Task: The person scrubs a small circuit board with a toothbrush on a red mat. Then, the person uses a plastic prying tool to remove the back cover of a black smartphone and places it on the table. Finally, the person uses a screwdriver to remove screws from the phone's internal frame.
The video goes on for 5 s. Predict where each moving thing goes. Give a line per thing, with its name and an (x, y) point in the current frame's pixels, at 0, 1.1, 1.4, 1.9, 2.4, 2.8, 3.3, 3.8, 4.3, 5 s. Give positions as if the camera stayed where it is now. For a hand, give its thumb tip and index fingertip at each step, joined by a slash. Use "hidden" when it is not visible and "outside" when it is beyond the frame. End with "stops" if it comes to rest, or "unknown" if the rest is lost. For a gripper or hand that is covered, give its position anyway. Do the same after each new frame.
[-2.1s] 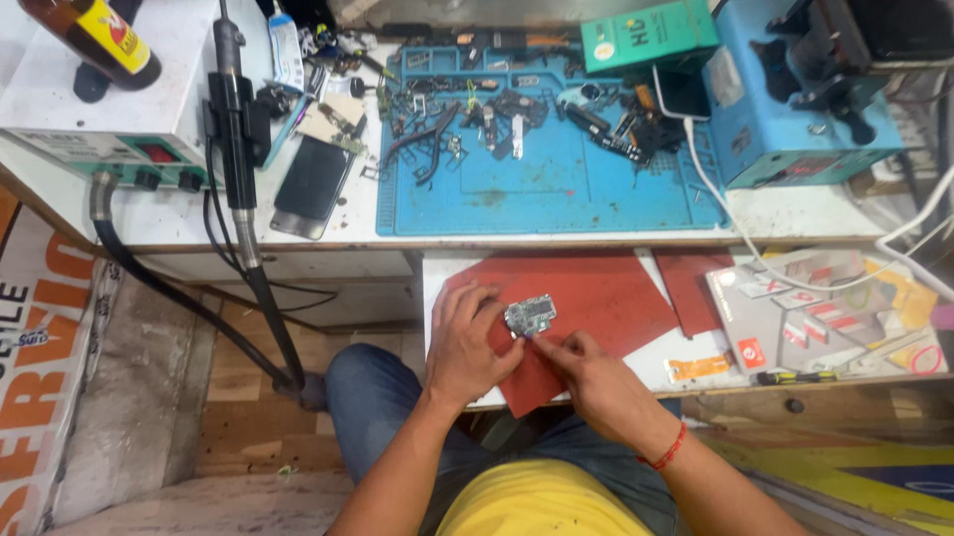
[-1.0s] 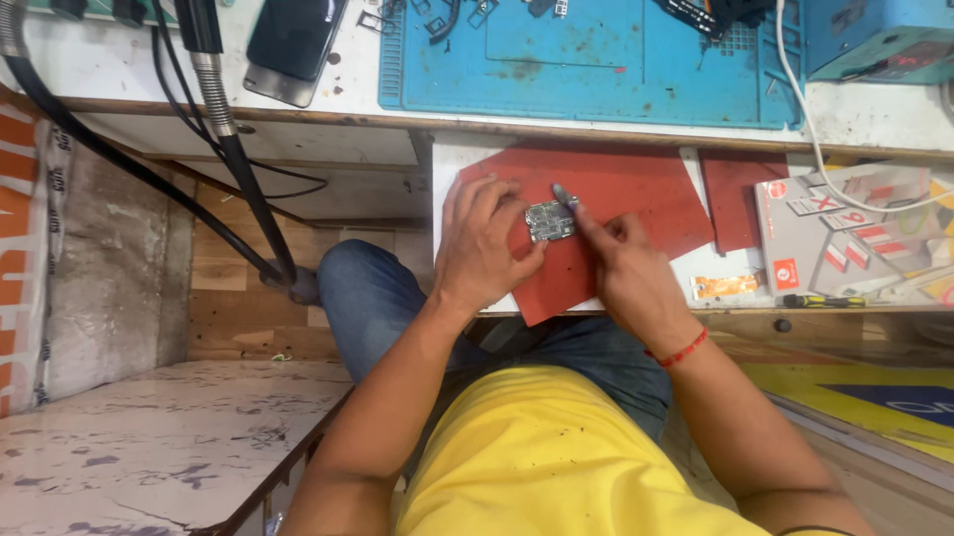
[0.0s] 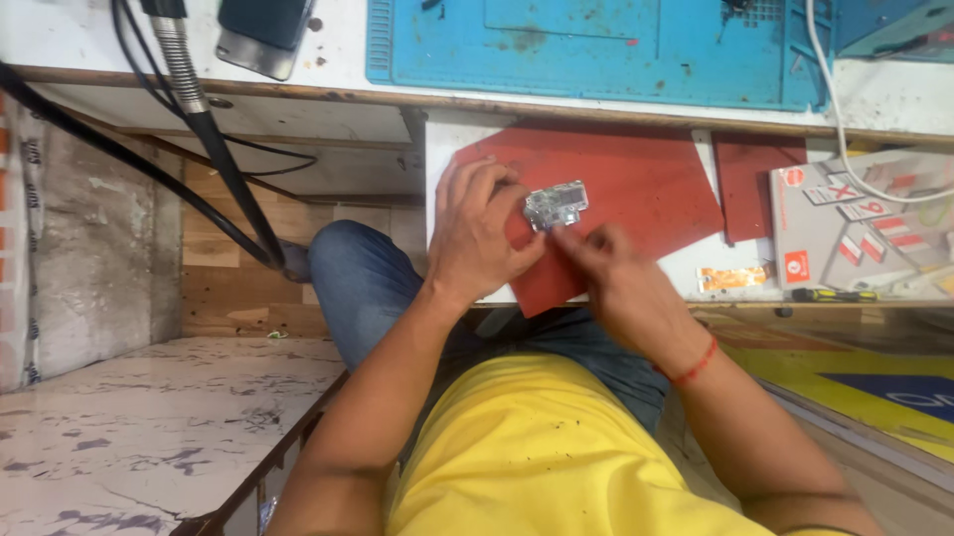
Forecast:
purple toothbrush: (549, 219) (570, 196) (552, 218) (560, 213) (570, 212) (574, 188) (575, 185) (578, 185) (551, 217) (570, 184)
right hand: (598, 273)/(560, 226) (610, 256)/(579, 207) (598, 266)/(564, 224) (601, 265)/(572, 221) (602, 261)/(581, 212) (610, 251)/(588, 202) (619, 254)/(591, 200) (621, 251)/(594, 199) (603, 270)/(565, 218) (616, 246)/(590, 203)

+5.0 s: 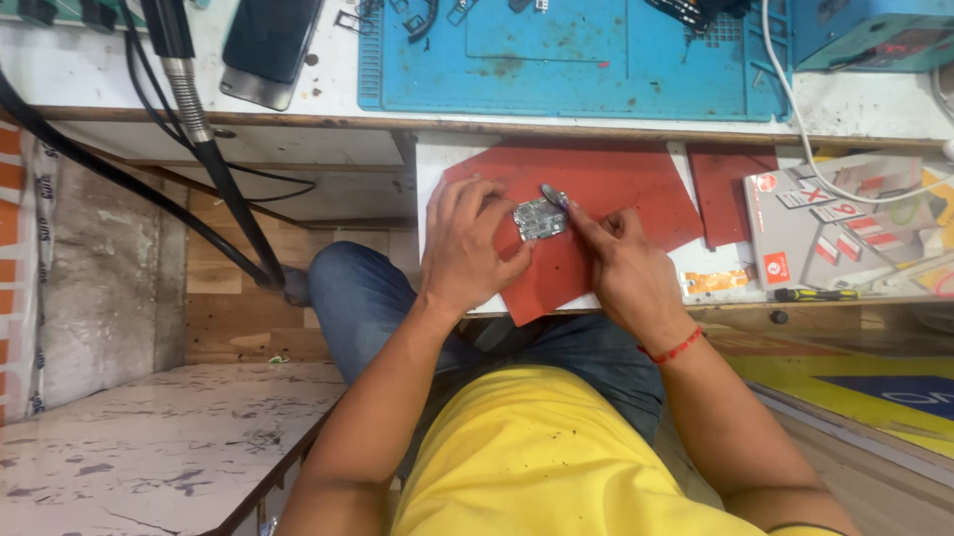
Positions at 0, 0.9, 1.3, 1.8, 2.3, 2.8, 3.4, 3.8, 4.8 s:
purple toothbrush: (558, 199) (546, 222) (551, 220) (552, 221) (543, 226) (542, 232) (566, 198) (543, 227) (537, 232)
right hand: (602, 257)/(577, 217) (594, 269)/(561, 226) (595, 263)/(564, 219) (598, 267)/(563, 222) (590, 272)/(559, 229) (587, 272)/(555, 233) (602, 267)/(573, 222) (589, 269)/(552, 224) (585, 275)/(553, 234)

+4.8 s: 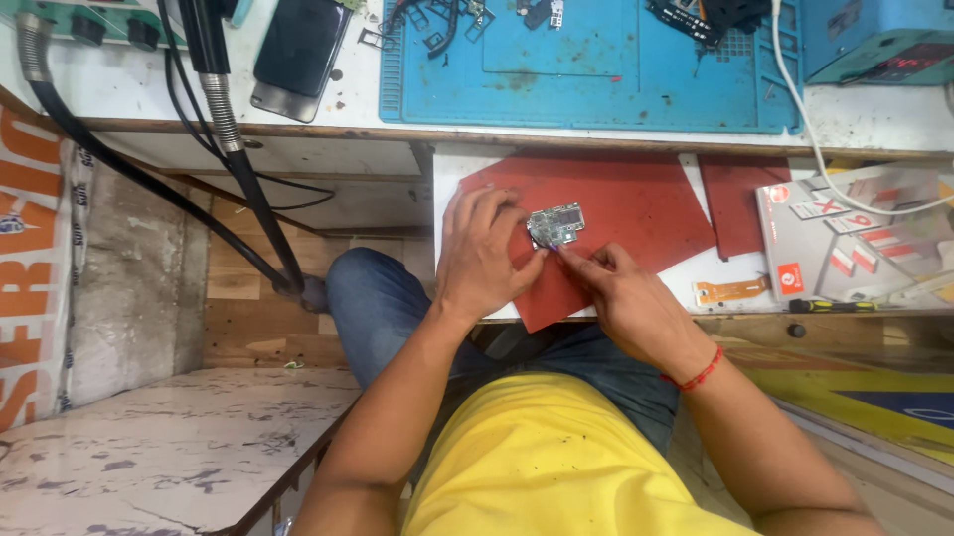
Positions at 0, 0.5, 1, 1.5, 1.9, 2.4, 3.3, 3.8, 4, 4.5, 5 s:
purple toothbrush: (547, 241) (546, 240) (548, 241) (555, 231) (566, 205) (538, 209) (549, 235) (548, 236) (553, 237) (545, 243) (559, 240)
right hand: (596, 284)/(563, 243) (595, 279)/(561, 242) (596, 286)/(562, 244) (601, 280)/(571, 238) (608, 263)/(582, 221) (592, 268)/(558, 217) (603, 287)/(567, 237) (595, 284)/(560, 239) (601, 277)/(562, 231) (595, 283)/(560, 240) (608, 277)/(571, 232)

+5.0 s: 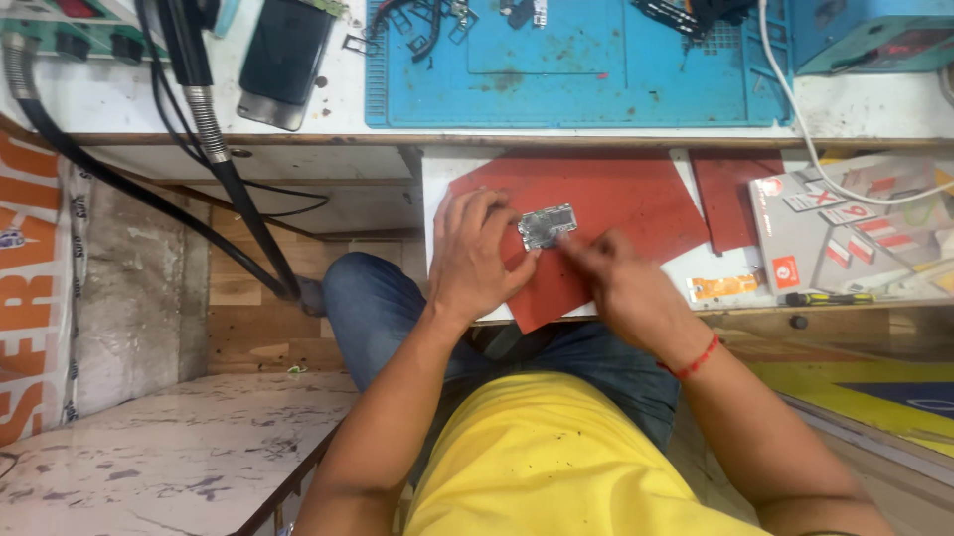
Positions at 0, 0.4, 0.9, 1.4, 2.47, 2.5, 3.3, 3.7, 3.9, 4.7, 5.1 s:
purple toothbrush: (549, 238) (563, 201) (558, 202) (559, 212) (563, 203) (557, 212) (561, 224) (569, 203) (561, 221) (561, 200) (532, 237)
right hand: (598, 275)/(560, 230) (610, 258)/(583, 214) (602, 259)/(578, 217) (602, 261)/(578, 220) (604, 264)/(573, 219) (605, 263)/(574, 217) (606, 267)/(575, 227) (603, 257)/(584, 215) (603, 267)/(572, 224) (604, 253)/(580, 215) (584, 272)/(547, 235)

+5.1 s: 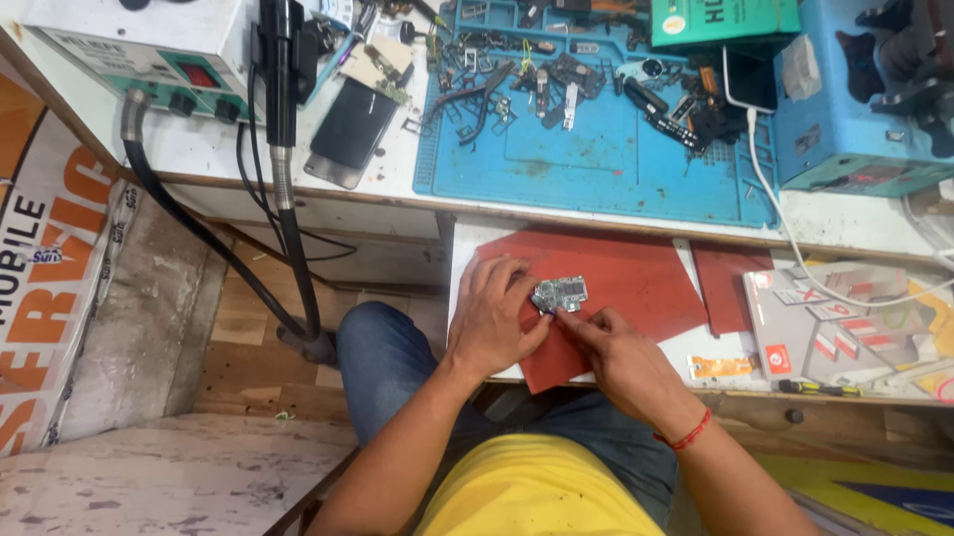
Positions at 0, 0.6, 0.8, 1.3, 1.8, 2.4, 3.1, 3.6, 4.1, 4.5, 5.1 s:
purple toothbrush: (547, 305) (562, 300) (555, 304) (553, 305) (558, 299) (565, 302) (560, 311) (555, 295) (557, 301) (567, 294) (571, 281)
right hand: (592, 343)/(561, 305) (604, 340)/(575, 298) (596, 340)/(570, 305) (599, 345)/(570, 309) (600, 340)/(572, 300) (607, 341)/(576, 300) (601, 358)/(570, 312) (601, 339)/(570, 297) (602, 342)/(572, 302) (610, 340)/(579, 296) (603, 326)/(585, 288)

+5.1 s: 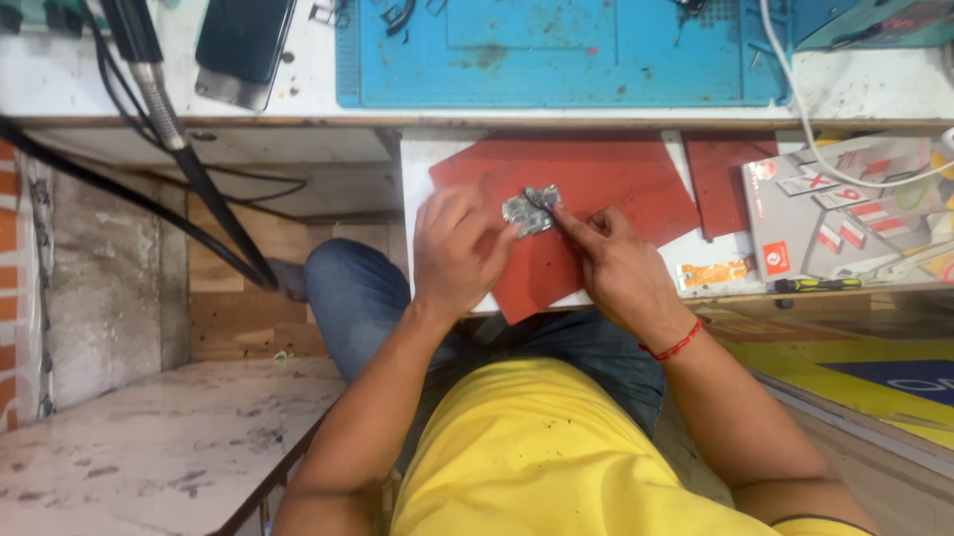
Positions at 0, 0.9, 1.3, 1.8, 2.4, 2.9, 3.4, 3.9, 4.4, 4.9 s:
purple toothbrush: (541, 203) (537, 212) (545, 189) (544, 189) (525, 228) (525, 225) (529, 227) (520, 226) (522, 227) (539, 215)
right hand: (581, 249)/(557, 209) (584, 258)/(553, 213) (593, 250)/(563, 203) (595, 254)/(561, 202) (578, 274)/(544, 232) (580, 267)/(538, 218) (581, 268)/(542, 226) (572, 268)/(538, 229) (572, 266)/(537, 229) (580, 258)/(549, 214)

